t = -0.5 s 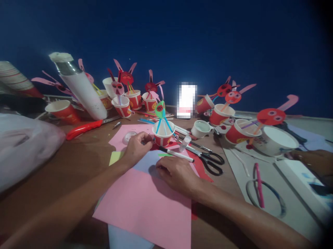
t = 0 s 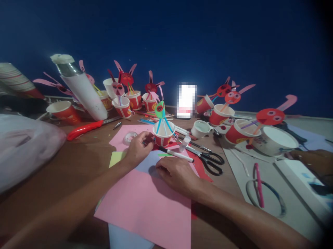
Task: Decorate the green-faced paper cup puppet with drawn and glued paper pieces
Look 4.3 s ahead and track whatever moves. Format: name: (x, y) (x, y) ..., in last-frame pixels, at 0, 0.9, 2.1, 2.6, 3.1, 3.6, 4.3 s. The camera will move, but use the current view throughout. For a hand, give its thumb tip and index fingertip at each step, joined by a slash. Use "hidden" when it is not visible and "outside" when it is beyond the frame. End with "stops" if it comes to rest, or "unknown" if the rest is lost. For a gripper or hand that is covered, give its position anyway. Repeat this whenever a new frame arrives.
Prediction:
pink paper sheet: (148, 204) (148, 204) (148, 202) (150, 200) (154, 199) (151, 203) (147, 200)
light blue paper sheet: (147, 163) (147, 163) (147, 163) (147, 163) (148, 163) (147, 168) (162, 239)
left hand: (153, 143)/(153, 137) (152, 142)/(155, 141) (128, 136)/(132, 146) (130, 144)/(133, 153) (138, 155)/(137, 159) (141, 160)/(139, 160) (150, 154)/(156, 157)
right hand: (162, 168)/(159, 171) (161, 170)/(159, 171) (150, 217)/(152, 197) (155, 190)/(156, 184) (166, 187)/(166, 181) (164, 178)/(162, 179) (159, 171)/(154, 169)

